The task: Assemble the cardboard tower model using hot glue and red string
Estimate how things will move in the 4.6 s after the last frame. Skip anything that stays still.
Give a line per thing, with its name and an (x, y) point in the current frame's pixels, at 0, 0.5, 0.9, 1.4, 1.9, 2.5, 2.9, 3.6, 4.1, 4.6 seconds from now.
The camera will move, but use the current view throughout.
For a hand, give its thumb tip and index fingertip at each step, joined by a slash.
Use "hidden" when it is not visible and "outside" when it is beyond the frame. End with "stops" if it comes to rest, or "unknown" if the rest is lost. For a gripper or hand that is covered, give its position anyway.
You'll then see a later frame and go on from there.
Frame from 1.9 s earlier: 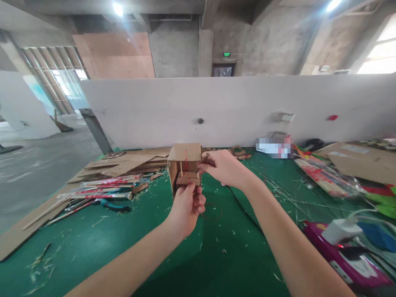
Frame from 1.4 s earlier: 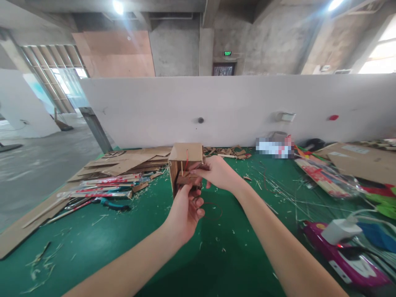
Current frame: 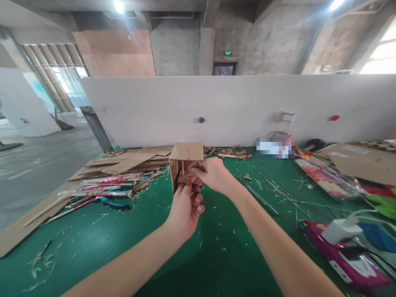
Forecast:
left hand: (193, 180)/(193, 183) (193, 181)/(193, 183) (194, 181)/(193, 182) (193, 181)/(193, 182) (193, 182)/(193, 182) (195, 183)/(195, 181) (197, 182)/(196, 181) (200, 185)/(196, 182) stops

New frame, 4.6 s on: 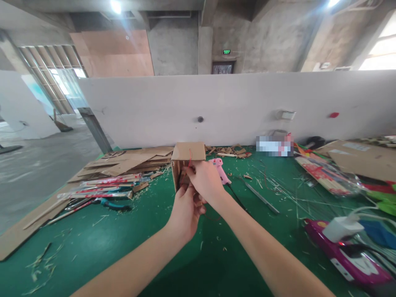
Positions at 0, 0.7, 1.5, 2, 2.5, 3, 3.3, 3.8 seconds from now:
left hand: (201, 185)/(197, 185) (171, 177)/(159, 184) (188, 186)/(187, 163) (186, 184)/(184, 158) (186, 185)/(184, 160) (187, 185)/(186, 161) (186, 185)/(184, 159) (187, 184)/(184, 159)

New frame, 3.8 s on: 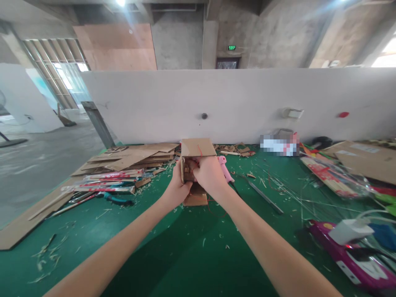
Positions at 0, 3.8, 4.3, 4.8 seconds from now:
right hand: (192, 161)/(188, 161) (193, 160)/(189, 163) (195, 161)/(190, 163) (207, 163)/(199, 162)

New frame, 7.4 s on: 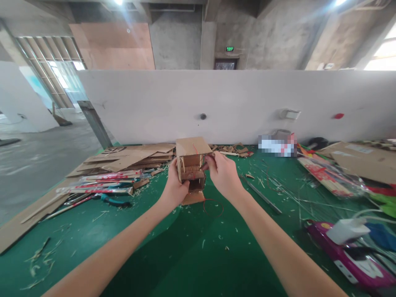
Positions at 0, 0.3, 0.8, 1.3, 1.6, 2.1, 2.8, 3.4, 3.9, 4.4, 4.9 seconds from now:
left hand: (187, 182)/(182, 157) (187, 182)/(182, 158) (187, 182)/(183, 157) (186, 183)/(183, 159) (186, 182)/(182, 158) (189, 183)/(173, 157) (190, 175)/(192, 181) (194, 177)/(192, 178) stops
right hand: (207, 157)/(207, 166) (205, 157)/(208, 165) (202, 159)/(200, 164) (198, 160)/(197, 163) (206, 156)/(208, 164) (204, 156)/(203, 162) (202, 156)/(200, 162) (202, 155)/(201, 161) (200, 155)/(195, 158) stops

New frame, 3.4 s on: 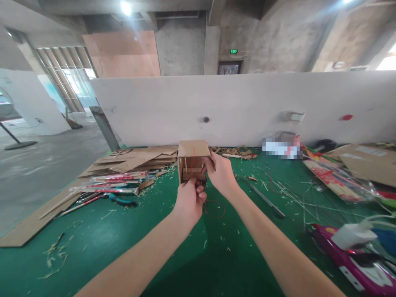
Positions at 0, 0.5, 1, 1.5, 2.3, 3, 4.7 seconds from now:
left hand: (196, 178)/(194, 179) (196, 179)/(194, 180) (195, 179)/(194, 179) (196, 178)/(194, 178) (198, 179)/(194, 177) (199, 179)/(198, 175) (185, 174)/(183, 153)
right hand: (204, 157)/(202, 163) (201, 157)/(197, 160) (200, 156)/(196, 161) (198, 156)/(196, 162) (198, 160)/(200, 168) (201, 158)/(200, 166) (207, 182)/(207, 177)

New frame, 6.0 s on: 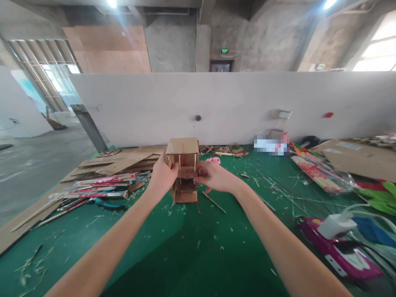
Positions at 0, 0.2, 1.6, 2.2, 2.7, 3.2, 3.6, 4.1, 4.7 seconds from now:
cardboard tower model: (184, 169) (185, 170) (185, 170) (185, 170) (185, 170) (178, 167) (170, 165) (168, 165) (166, 164)
left hand: (178, 164)/(176, 153) (177, 164)/(176, 153) (176, 164)/(175, 151) (174, 168)/(174, 153) (175, 168)/(175, 154) (171, 164)/(171, 154) (167, 164)/(168, 156) (165, 164)/(166, 157) (164, 162)/(164, 153)
right hand: (195, 181)/(196, 176) (195, 181)/(195, 177) (194, 180)/(190, 176) (196, 179)/(195, 179) (195, 179)/(198, 183) (200, 197)/(197, 183) (195, 192)/(191, 187) (194, 188)/(192, 187) (191, 189)/(188, 188)

